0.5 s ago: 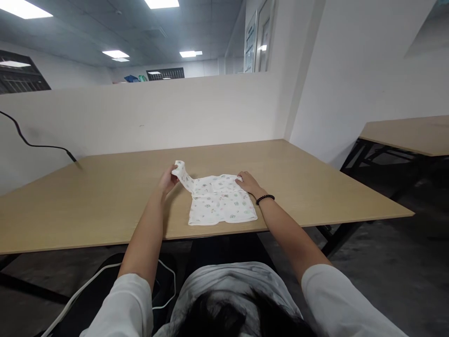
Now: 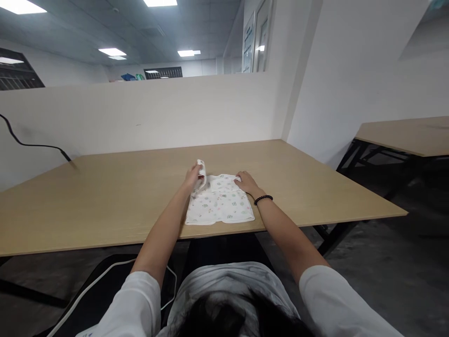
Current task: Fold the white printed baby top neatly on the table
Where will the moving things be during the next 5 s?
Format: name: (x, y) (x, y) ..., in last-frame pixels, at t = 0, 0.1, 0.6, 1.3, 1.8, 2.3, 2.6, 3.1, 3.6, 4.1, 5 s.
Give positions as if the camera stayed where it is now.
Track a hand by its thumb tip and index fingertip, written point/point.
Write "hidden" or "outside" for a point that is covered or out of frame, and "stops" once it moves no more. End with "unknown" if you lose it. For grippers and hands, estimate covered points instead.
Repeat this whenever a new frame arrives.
white printed baby top: (220, 199) (219, 196) (216, 196) (217, 197) (219, 203) (204, 212) (212, 225) (223, 206) (221, 199) (218, 177) (217, 195)
left hand: (202, 165)/(202, 167) (186, 163)/(188, 165) (164, 176)/(164, 179) (192, 181)/(190, 174) (220, 168)/(228, 179) unknown
right hand: (237, 181)/(236, 177) (237, 180)/(235, 176) (229, 172)/(228, 173) (239, 181)/(239, 179) (230, 175)/(228, 171) (236, 183)/(224, 163) (248, 184)/(240, 184) (248, 175)/(249, 173) (249, 180)/(251, 178) (248, 154)/(248, 155) (255, 197)/(257, 188)

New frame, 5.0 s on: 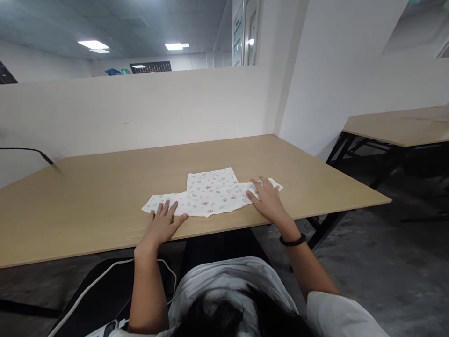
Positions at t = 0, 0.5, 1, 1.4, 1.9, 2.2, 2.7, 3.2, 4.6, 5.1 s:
left hand: (184, 214)/(177, 202) (151, 208)/(138, 212) (155, 210)/(143, 205) (156, 210)/(141, 203) (167, 193)/(158, 182) (224, 217)/(219, 191) (203, 211)/(195, 200) (200, 239)/(201, 218) (198, 193)/(200, 192) (200, 184)/(198, 182)
right hand: (250, 194)/(252, 184) (275, 189)/(281, 187) (243, 181)/(242, 181) (222, 203)/(222, 185) (234, 199)/(235, 186) (235, 199)/(235, 186) (225, 219)/(221, 207) (235, 237)/(229, 213) (231, 187)/(227, 188) (224, 180)/(223, 179)

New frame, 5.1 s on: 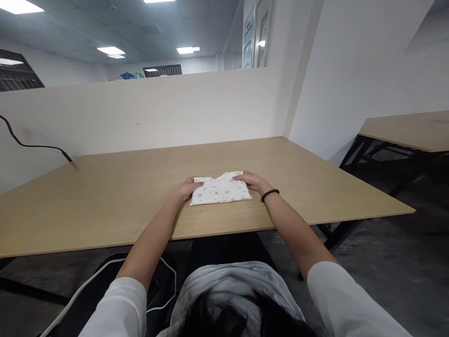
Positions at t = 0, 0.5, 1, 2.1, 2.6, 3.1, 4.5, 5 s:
left hand: (207, 186)/(204, 183) (202, 190)/(200, 179) (199, 192)/(202, 178) (200, 186)/(203, 181) (212, 190)/(209, 182) (197, 186)/(196, 192) (199, 185)/(196, 185) (205, 188)/(200, 185)
right hand: (231, 183)/(229, 181) (234, 186)/(231, 183) (234, 186)/(231, 178) (238, 175)/(233, 173) (218, 190)/(218, 183) unknown

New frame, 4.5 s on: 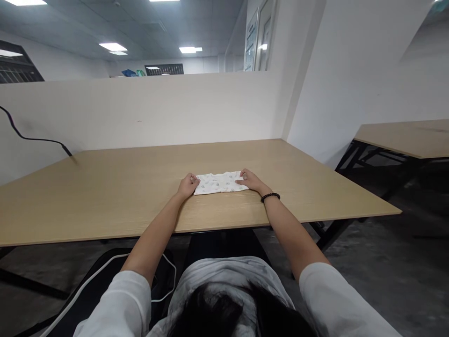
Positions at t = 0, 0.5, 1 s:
left hand: (199, 181)/(196, 182) (205, 185)/(200, 182) (209, 189)/(209, 177)

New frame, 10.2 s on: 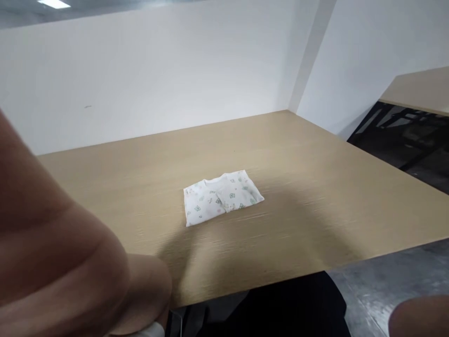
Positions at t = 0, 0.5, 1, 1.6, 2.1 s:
white printed baby top: (222, 198) (222, 198) (222, 195) (243, 194) (239, 202)

